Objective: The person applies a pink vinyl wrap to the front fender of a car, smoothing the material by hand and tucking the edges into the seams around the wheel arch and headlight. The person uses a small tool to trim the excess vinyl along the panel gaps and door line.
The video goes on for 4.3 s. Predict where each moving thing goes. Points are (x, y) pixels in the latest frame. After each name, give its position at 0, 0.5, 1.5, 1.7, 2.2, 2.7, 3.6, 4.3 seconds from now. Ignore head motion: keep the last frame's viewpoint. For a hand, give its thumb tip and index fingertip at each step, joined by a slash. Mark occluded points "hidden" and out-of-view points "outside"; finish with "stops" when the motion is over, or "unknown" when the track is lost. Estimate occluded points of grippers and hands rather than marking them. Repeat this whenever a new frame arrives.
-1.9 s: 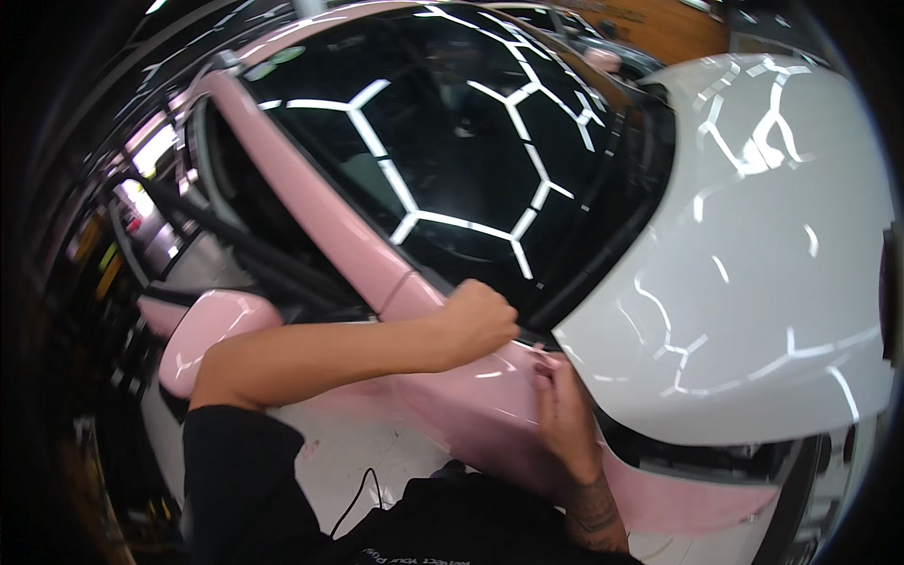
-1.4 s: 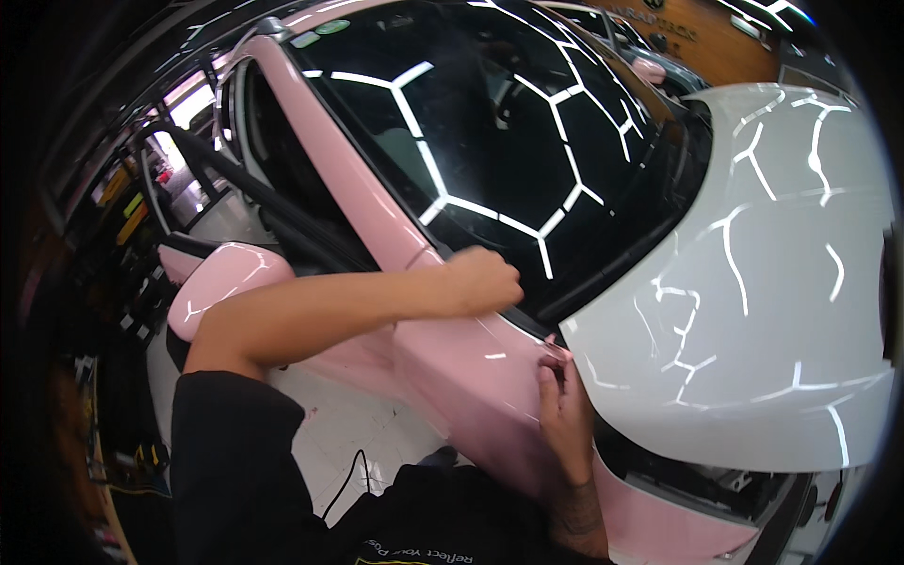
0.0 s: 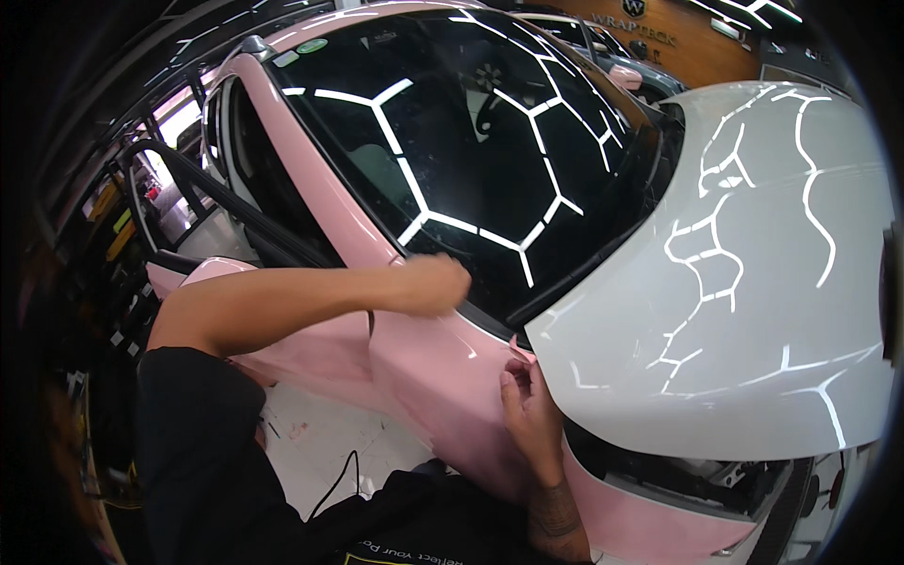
pink vinyl offcut strip: (520, 349) (512, 352) (513, 356) (511, 357) (517, 356) (509, 363) (520, 328) (470, 278)
left hand: (439, 292)/(435, 284) (440, 307)/(442, 304) (450, 311)/(447, 303) (444, 312)/(440, 306) (451, 309)/(448, 305) (451, 310)/(441, 300) (469, 321)/(474, 313) (405, 176)/(410, 173)
right hand: (502, 377)/(509, 354) (493, 379)/(503, 359) (494, 379)/(506, 362) (491, 377)/(501, 361) (504, 375)/(510, 358) (497, 376)/(502, 365) (526, 357)/(524, 332) (464, 306)/(468, 282)

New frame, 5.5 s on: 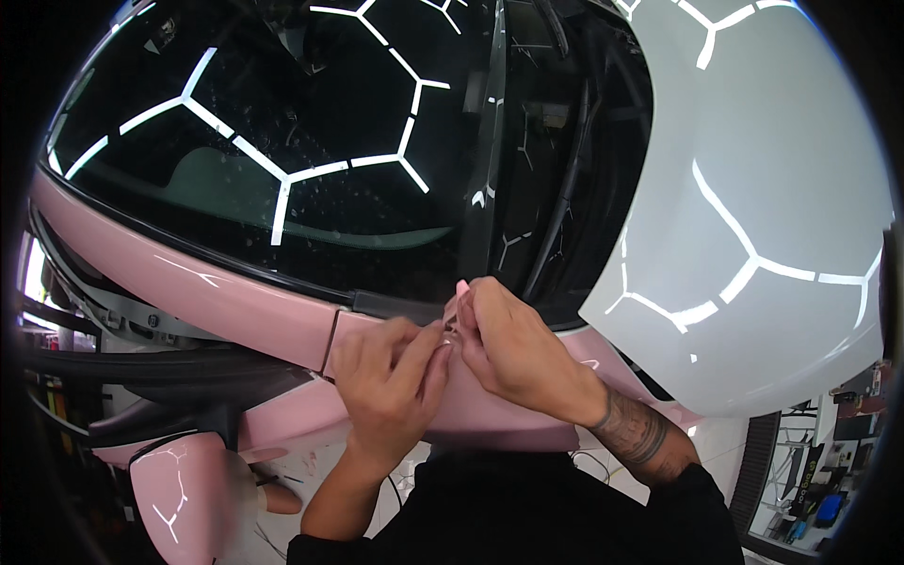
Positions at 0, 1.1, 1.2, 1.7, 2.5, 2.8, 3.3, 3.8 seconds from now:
pink vinyl offcut strip: (456, 299) (411, 274) (409, 286) (327, 262) (71, 248) (135, 353) hidden hidden
left hand: (430, 346)/(432, 332) (422, 322)/(421, 305) (420, 324)/(419, 310) (359, 272)/(352, 261) unknown
right hand: (465, 331)/(468, 315) (444, 312)/(457, 293) (439, 317)/(450, 297) (371, 268)/(375, 247) (309, 274)/(324, 253) (362, 315)/(336, 303) (312, 452)/(277, 444) (398, 550)/(379, 524)

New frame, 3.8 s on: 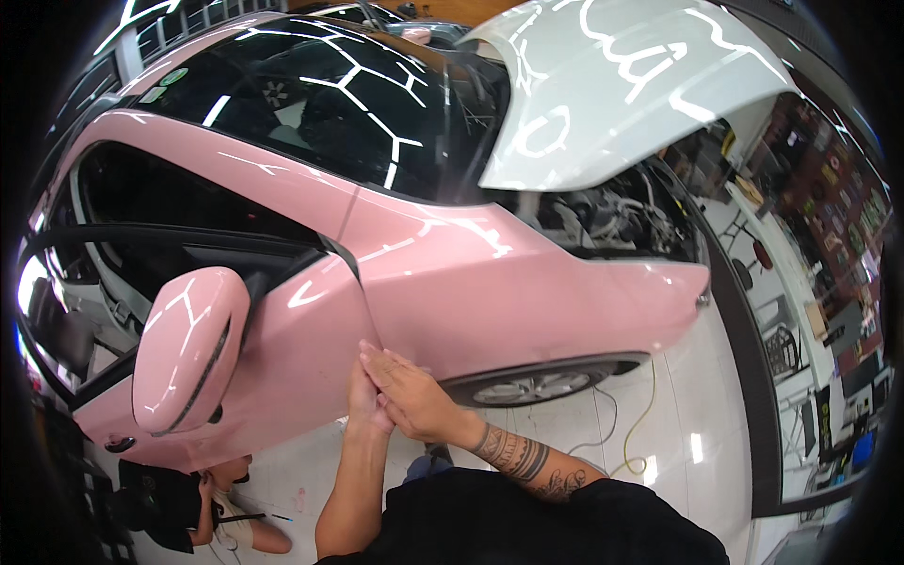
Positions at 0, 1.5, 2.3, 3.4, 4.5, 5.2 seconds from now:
left hand: (364, 342)/(381, 340) (103, 418)/(109, 413) (301, 467)/(306, 464) (360, 385)/(365, 377) (409, 383)/(411, 378) (409, 392)/(412, 386)
right hand: (385, 400)/(369, 353) (374, 469)/(374, 470) (446, 273)/(444, 265) (378, 191)/(382, 191) (380, 196)/(375, 192) (372, 192)/(377, 193)

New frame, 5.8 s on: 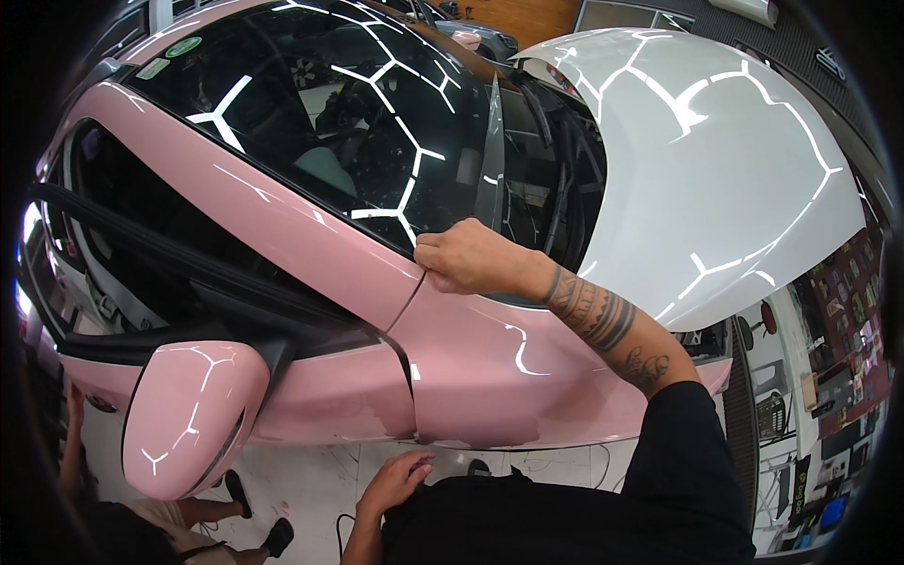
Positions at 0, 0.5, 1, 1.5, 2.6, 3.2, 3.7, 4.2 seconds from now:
left hand: (430, 469)/(431, 456) (426, 466)/(427, 454) (426, 462)/(426, 449) (416, 435)/(420, 420) (399, 304)/(402, 293) (401, 287)/(415, 283) (400, 280)/(410, 276) (407, 278)/(417, 273)
right hand: (434, 267)/(443, 263) (438, 271)/(439, 269) (438, 271)/(445, 264) (430, 251)/(428, 248) (489, 287)/(481, 286) (509, 360)/(501, 355) stops

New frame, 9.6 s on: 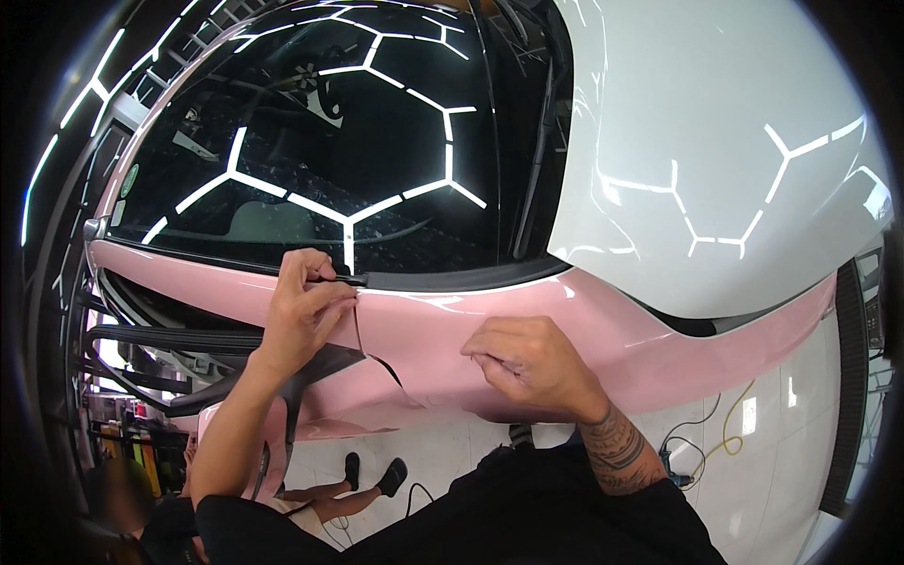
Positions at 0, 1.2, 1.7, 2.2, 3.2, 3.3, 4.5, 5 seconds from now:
left hand: (345, 303)/(346, 291) (336, 313)/(347, 296) (337, 314)/(351, 294) (341, 307)/(344, 296) (513, 481)/(515, 486) (513, 481)/(510, 479) (464, 500)/(461, 505) (460, 495)/(459, 499)
right hand: (487, 360)/(475, 351) (490, 360)/(477, 352) (492, 358)/(479, 351) (490, 359)/(478, 349) (545, 460)/(533, 464) (548, 461)/(539, 462) (556, 484)/(551, 478) (594, 496)/(583, 485)

